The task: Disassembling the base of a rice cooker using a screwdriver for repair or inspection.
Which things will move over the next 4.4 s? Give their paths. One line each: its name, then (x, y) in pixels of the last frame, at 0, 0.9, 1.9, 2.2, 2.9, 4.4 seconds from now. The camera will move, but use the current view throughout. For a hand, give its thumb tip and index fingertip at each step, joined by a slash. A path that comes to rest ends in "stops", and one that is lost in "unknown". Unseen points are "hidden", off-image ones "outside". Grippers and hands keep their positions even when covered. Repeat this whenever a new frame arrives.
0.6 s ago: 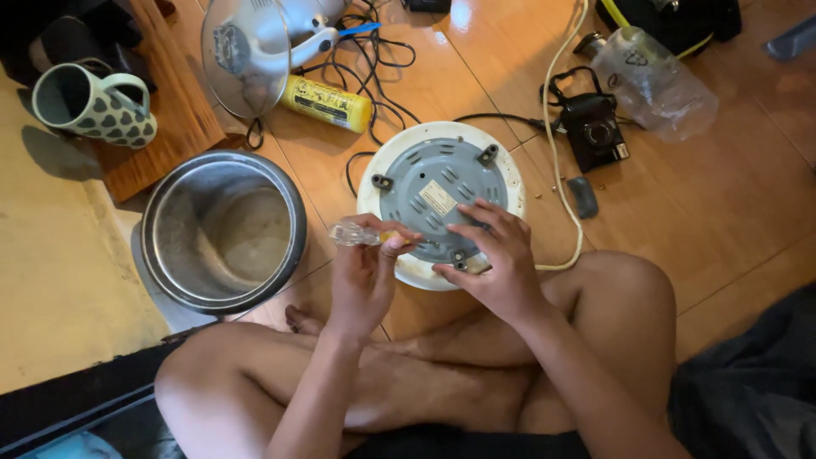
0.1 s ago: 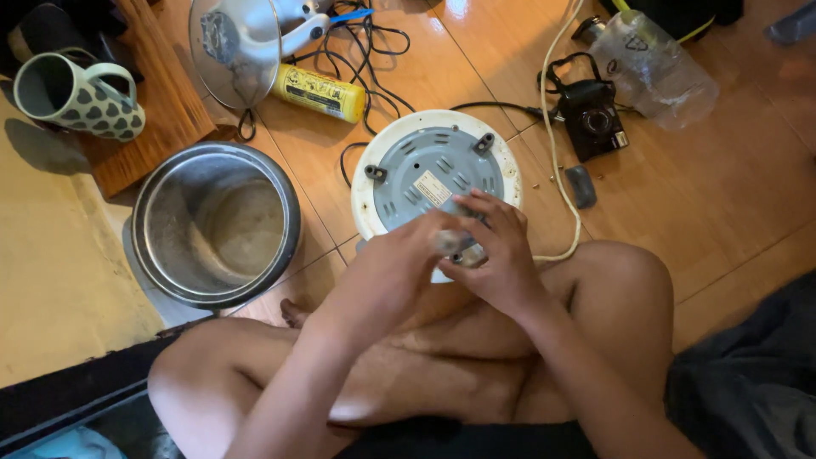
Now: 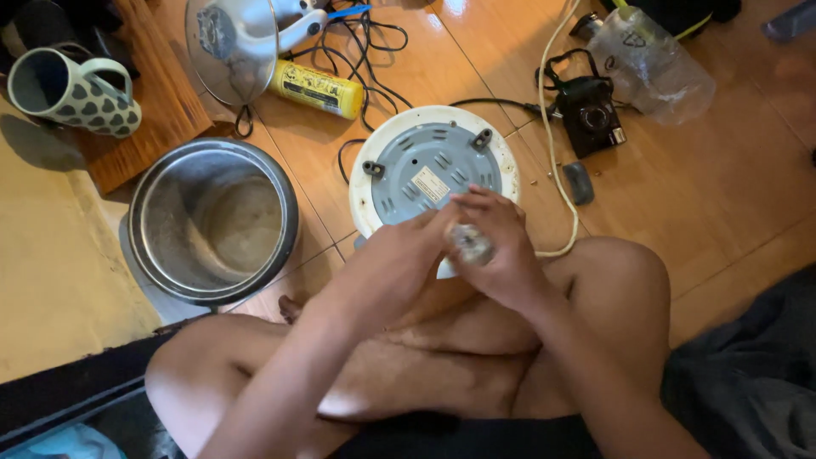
clear and yellow screwdriver: (468, 245) (448, 227) (411, 206) (367, 204) (354, 210) (411, 149)
white rice cooker body with grey base: (433, 187) (439, 203) (435, 191) (435, 195) (434, 183) (431, 182)
left hand: (450, 239)/(466, 223) (443, 237)/(456, 193) (435, 214)/(410, 171) (400, 207)/(364, 173) (373, 205)/(341, 180) (423, 166)/(407, 131)
right hand: (446, 249)/(453, 214) (473, 217)/(430, 205) (494, 197)/(508, 163) (451, 261)/(467, 237) (469, 257)/(469, 254) (418, 261)/(440, 199)

